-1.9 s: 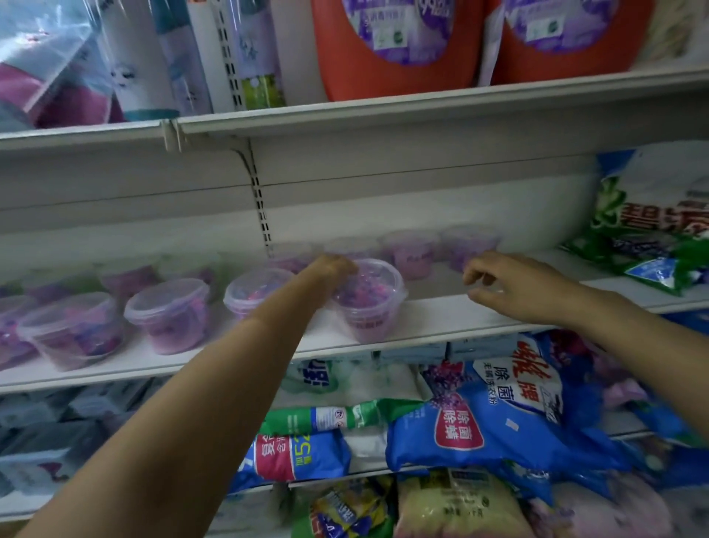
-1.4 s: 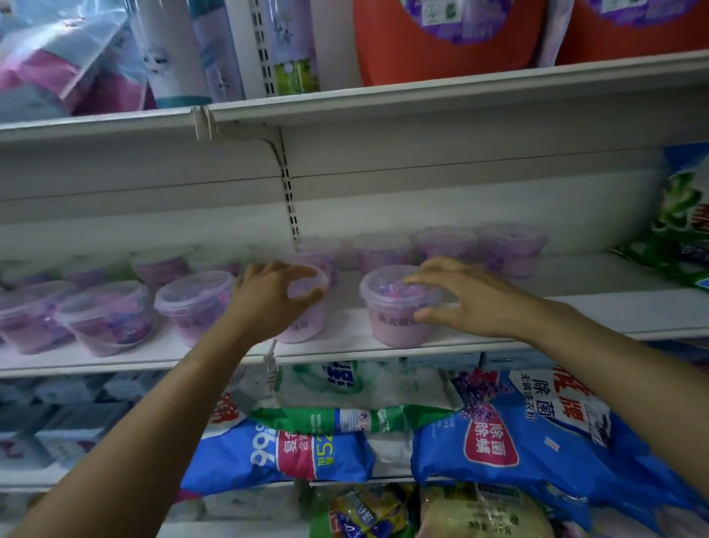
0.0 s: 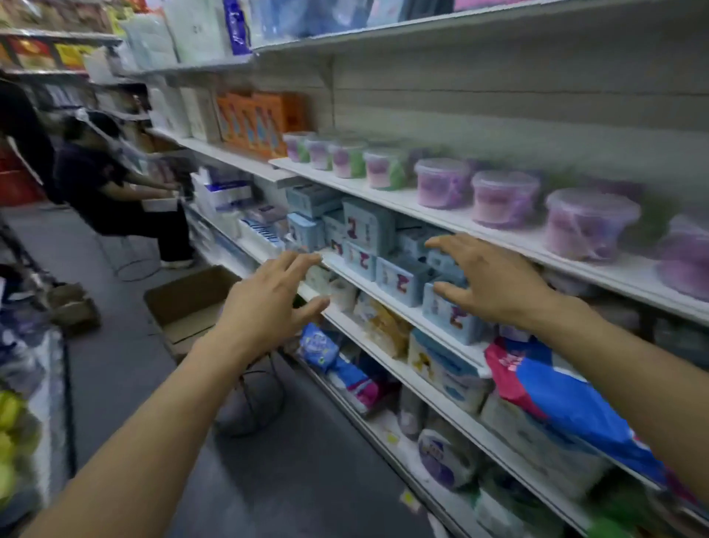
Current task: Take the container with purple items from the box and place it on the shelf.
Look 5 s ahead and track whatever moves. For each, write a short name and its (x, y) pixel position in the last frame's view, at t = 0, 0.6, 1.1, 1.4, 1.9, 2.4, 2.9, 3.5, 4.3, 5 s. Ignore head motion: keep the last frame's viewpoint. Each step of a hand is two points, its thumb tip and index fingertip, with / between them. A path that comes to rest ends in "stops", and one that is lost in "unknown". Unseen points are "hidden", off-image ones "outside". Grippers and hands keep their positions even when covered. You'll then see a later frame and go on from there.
clear tub of purple laundry pods: hidden (235, 308) (235, 308) (235, 308) (222, 306) (190, 290) (213, 274) (478, 400) outside outside
clear tub of purple laundry pods: hidden (247, 321) (247, 321) (248, 320) (247, 319) (230, 284) (255, 275) outside hidden hidden
left hand: (330, 295)/(322, 252) (167, 278)/(163, 268) (205, 288)/(206, 293) (222, 305)/(224, 310) (219, 304)/(217, 307) (183, 290)/(183, 293) (198, 271)/(200, 277) (455, 390)/(450, 404) outside outside
right hand: (431, 281)/(425, 237) (233, 263)/(235, 252) (242, 295)/(245, 296) (250, 319)/(258, 325) (249, 315)/(257, 323) (237, 285)/(236, 288) (271, 276)/(270, 283) outside unknown

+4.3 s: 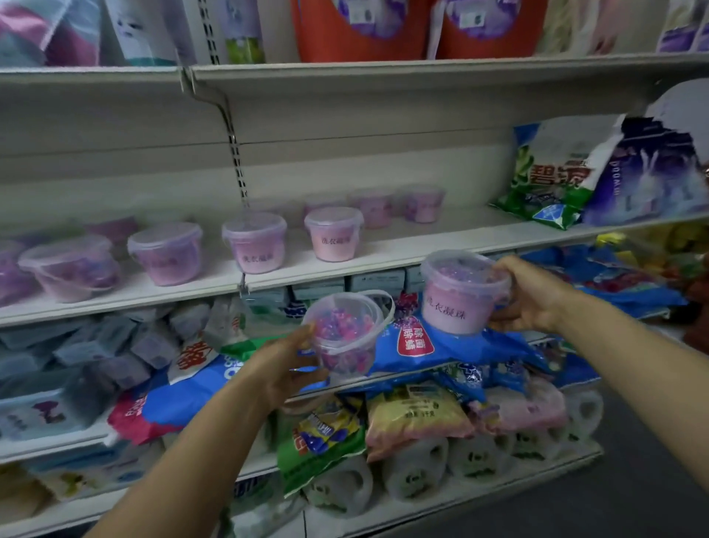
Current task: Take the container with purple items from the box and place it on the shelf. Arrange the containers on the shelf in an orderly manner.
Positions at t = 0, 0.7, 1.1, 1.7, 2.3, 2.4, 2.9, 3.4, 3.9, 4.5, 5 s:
clear tub of purple laundry pods: (345, 335) (376, 297) (385, 294) (462, 247) (506, 215) (510, 212) (487, 214) (470, 214) (460, 215) stops
clear tub of purple laundry pods: (462, 291) (421, 216) (412, 220) (424, 215) (424, 215) (424, 215) (420, 219) (409, 222) (404, 225) stops
clear tub of purple laundry pods: (372, 206) (372, 206) (372, 206) (372, 206) (372, 206) (372, 206) (372, 206) (372, 206) (372, 206) (372, 206) (392, 200)
clear tub of purple laundry pods: (422, 203) (422, 203) (422, 203) (422, 203) (422, 203) (422, 203) (422, 203) (422, 203) (422, 203) (422, 203) (431, 192)
left hand: (317, 327)/(322, 343) (353, 290)/(355, 305) (362, 287)/(364, 303) (447, 241)/(444, 254) (495, 212)/(501, 221) (514, 217)/(504, 226) (434, 222)/(416, 202) (417, 214)/(413, 206) (417, 198)/(410, 207) (372, 200)/(374, 194) (394, 195)/(391, 192)
right hand: (485, 272)/(483, 283) (423, 198)/(418, 206) (405, 202)/(406, 210) (482, 195)/(470, 178) (533, 186)/(522, 180) (532, 184)/(520, 182) (499, 209)/(486, 204) (489, 213)/(493, 204) (468, 183)/(473, 193) (436, 184)/(430, 189) (443, 193)/(438, 190)

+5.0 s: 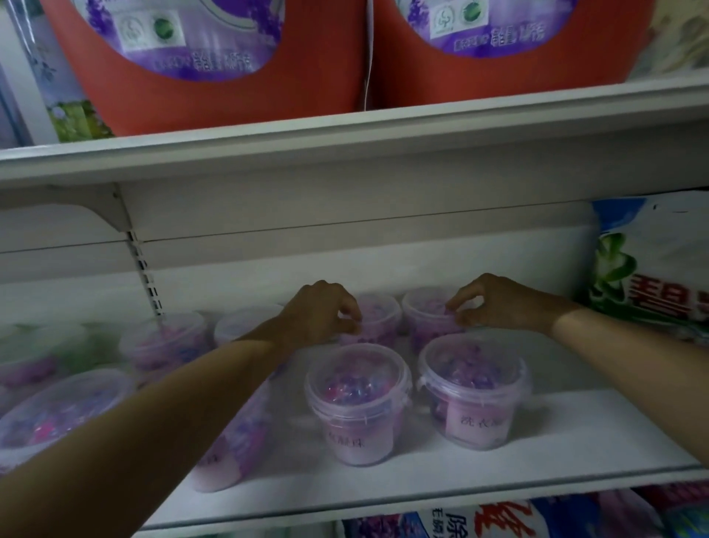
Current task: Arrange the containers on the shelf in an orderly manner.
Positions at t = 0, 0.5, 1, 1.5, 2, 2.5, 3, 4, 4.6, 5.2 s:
clear tub of purple laundry pods: (473, 389) (473, 389) (473, 389) (474, 395) (480, 380) (483, 384) (455, 390) stops
clear tub of purple laundry pods: (359, 402) (359, 402) (359, 402) (369, 398) (381, 380) (381, 381) (372, 383) stops
clear tub of purple laundry pods: (165, 341) (165, 341) (165, 341) (165, 341) (165, 341) (165, 341) (165, 341) (154, 348) (212, 342) (214, 331)
clear tub of purple laundry pods: (246, 326) (246, 326) (246, 326) (246, 326) (246, 326) (246, 326) (246, 326) (246, 326) (281, 333) (278, 332)
left hand: (362, 323)/(361, 315) (357, 326)/(359, 318) (351, 324)/(358, 312) (363, 432)/(377, 371) (402, 389)/(381, 347) (384, 352)/(377, 348) (240, 337)/(245, 317) (190, 311)/(192, 297) (206, 347)/(208, 323) (143, 350)/(155, 323)
right hand: (453, 319)/(446, 310) (458, 321)/(451, 312) (457, 315)/(445, 304) (478, 410)/(444, 353) (460, 383)/(450, 342) (448, 328)/(446, 330) (343, 297)/(358, 323) (328, 302)/(346, 316) (260, 322)/(295, 337) (238, 331)/(235, 325)

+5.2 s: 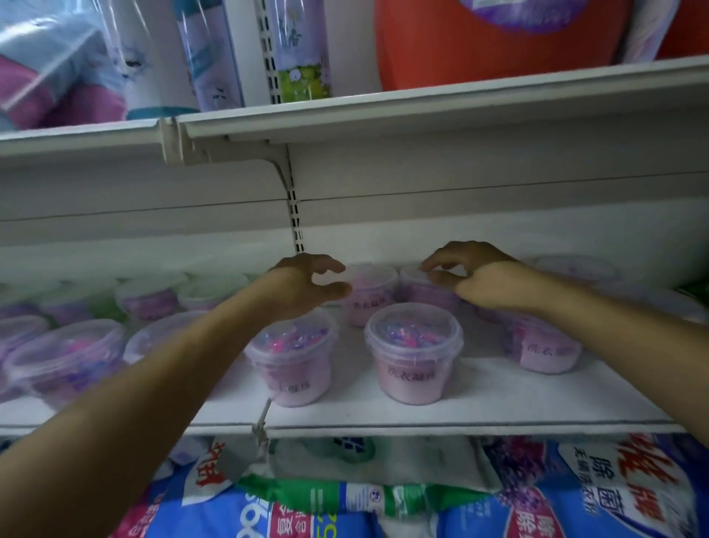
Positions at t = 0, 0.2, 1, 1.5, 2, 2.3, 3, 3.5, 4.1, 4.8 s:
clear tub of purple laundry pods: (414, 351) (413, 354) (450, 333) (453, 324) (453, 324) (453, 324) (453, 324) (453, 324) (453, 324) hidden
clear tub of purple laundry pods: (294, 356) (296, 356) (371, 338) (372, 333) (373, 334) (373, 334) (357, 328) stops
clear tub of purple laundry pods: (545, 338) (545, 338) (545, 338) (553, 334) (549, 332) (570, 320) hidden hidden hidden hidden
clear tub of purple laundry pods: (161, 342) (161, 342) (161, 342) (161, 342) (161, 342) (161, 342) (161, 342) (161, 342) (161, 342) (176, 346)
clear tub of green laundry pods: hidden hidden (216, 296) (216, 296) (216, 296) (216, 296) (216, 296) (216, 296) (222, 303) (142, 292)
clear tub of green laundry pods: hidden hidden (150, 294) (150, 294) (150, 294) (150, 294) (150, 294) (150, 294) (205, 294) (59, 302)
left hand: (350, 286)/(344, 267) (318, 310)/(308, 290) (375, 338)/(361, 318) (378, 332)/(363, 313) (377, 333)/(362, 315) (378, 331)/(360, 315) (135, 308)/(148, 296) (190, 298)/(203, 286) (163, 295)/(184, 279) (25, 325)/(57, 330)
right hand: (428, 275)/(417, 271) (405, 326)/(400, 318) (466, 337)/(452, 319) (507, 311)/(494, 300) (537, 327)/(506, 295) (500, 340)/(466, 308) (234, 307)/(232, 292) (230, 306)/(217, 299) (181, 360)/(161, 329) (130, 345)/(166, 329)

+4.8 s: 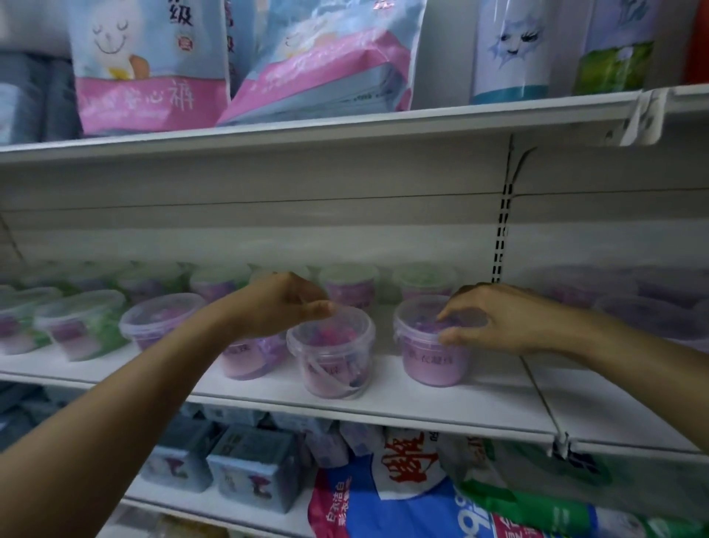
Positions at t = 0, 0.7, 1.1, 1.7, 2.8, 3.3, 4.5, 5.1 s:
clear tub of green laundry pods: (424, 282) (410, 279) (408, 284) (401, 298) hidden hidden hidden hidden
clear tub of green laundry pods: (350, 286) (355, 282) (357, 285) (351, 285) (351, 304) (351, 304) hidden hidden
clear tub of green laundry pods: (277, 274) (277, 274) (277, 274) (286, 283) (285, 281) (273, 279) (266, 295) hidden
clear tub of green laundry pods: (219, 283) (219, 283) (219, 283) (219, 283) (221, 281) (230, 282) (222, 281) (167, 287)
clear tub of green laundry pods: (153, 282) (153, 282) (153, 282) (153, 282) (153, 282) (153, 282) (185, 286) (124, 285)
left hand: (337, 307)/(335, 314) (341, 284)/(338, 272) (337, 273)/(341, 261) (276, 285)/(281, 274) (211, 283)/(218, 268) (219, 268)/(228, 260) (182, 279)/(190, 272) (58, 280)/(72, 261)
right hand: (437, 336)/(433, 322) (419, 261)/(436, 297) (411, 264)/(429, 290) (353, 276)/(362, 289) (293, 275)/(291, 274) (285, 272)/(287, 274) (235, 277)/(230, 280) (142, 265)/(145, 247)

